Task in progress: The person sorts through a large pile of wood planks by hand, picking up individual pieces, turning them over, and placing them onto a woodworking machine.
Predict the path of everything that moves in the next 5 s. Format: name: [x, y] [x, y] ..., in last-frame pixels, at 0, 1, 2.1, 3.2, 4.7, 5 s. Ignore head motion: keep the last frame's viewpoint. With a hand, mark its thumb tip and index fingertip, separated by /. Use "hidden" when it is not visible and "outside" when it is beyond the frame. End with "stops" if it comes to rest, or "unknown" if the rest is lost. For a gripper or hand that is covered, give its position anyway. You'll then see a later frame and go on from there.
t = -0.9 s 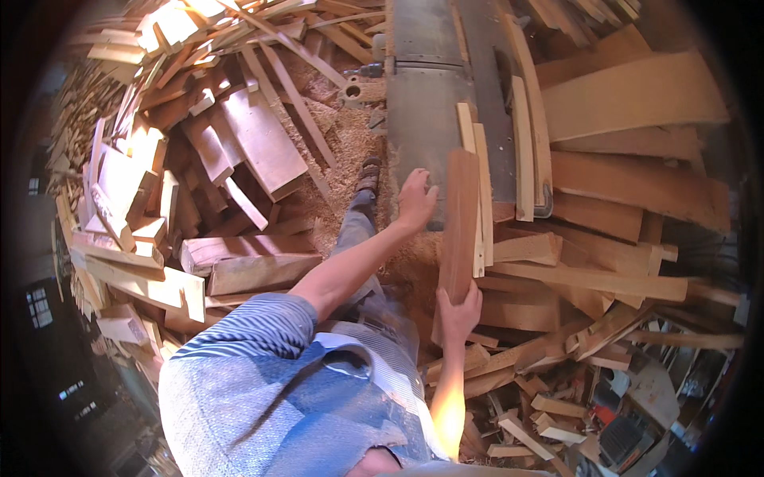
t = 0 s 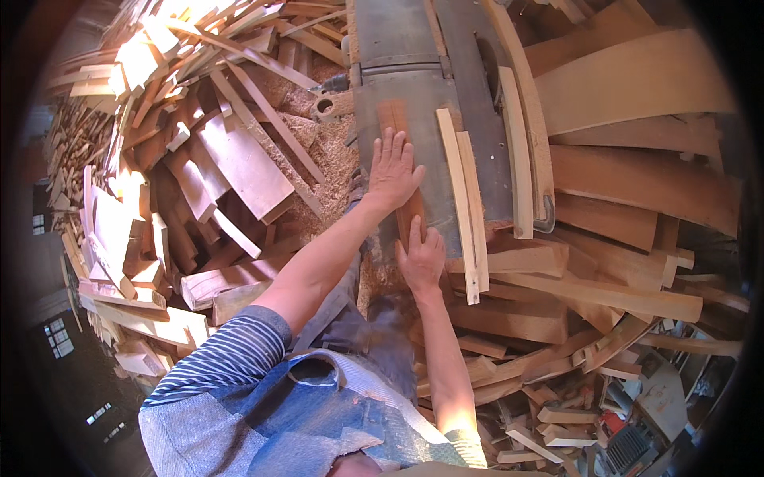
reddish-brown wood strip: [398, 179] [381, 107] [387, 50] [367, 69] [382, 221] [452, 222]
reddish-brown wood strip: [412, 179] [395, 111] [400, 55] [383, 86] [391, 204] [391, 204]
left hand: [421, 168]/[406, 142] [403, 92]/[391, 72] [402, 26]/[397, 11] [348, 58]/[367, 62] [397, 210]/[386, 208] [471, 209]/[457, 202]
right hand: [398, 244]/[418, 216] [385, 163]/[401, 137] [383, 78]/[398, 57] [374, 102]/[387, 95] [526, 234]/[543, 237] [481, 304]/[475, 296]

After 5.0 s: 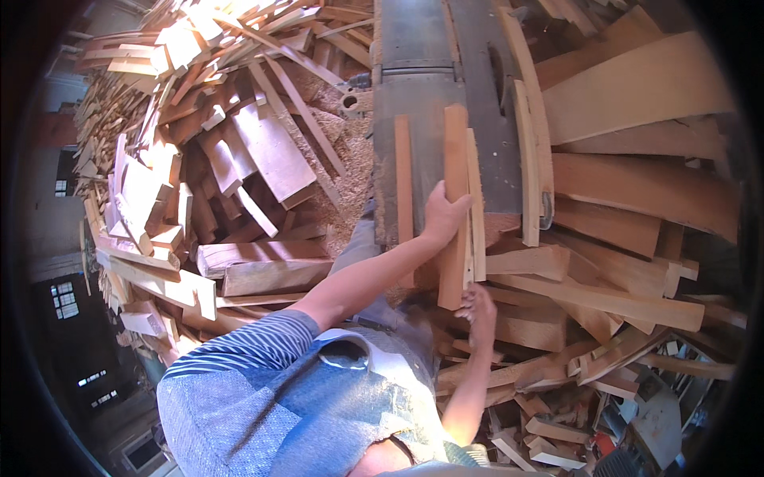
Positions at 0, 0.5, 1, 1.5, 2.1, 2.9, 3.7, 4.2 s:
reddish-brown wood strip: [454, 207] [513, 210] [519, 199] [519, 186] [518, 172] [519, 158] [518, 145] [519, 137]
left hand: [472, 196]/[461, 190] [511, 195]/[507, 193] [516, 183]/[514, 182] [513, 169]/[514, 169] [514, 158]/[514, 158] [520, 190]/[514, 183] [519, 174]/[515, 169] [518, 163]/[516, 159]
right hand: [476, 294]/[472, 287] [503, 290]/[498, 290] [512, 277]/[501, 289] [515, 262]/[504, 273] [517, 250]/[506, 260] [519, 233]/[508, 243] [519, 217]/[510, 229] [520, 205]/[510, 218]

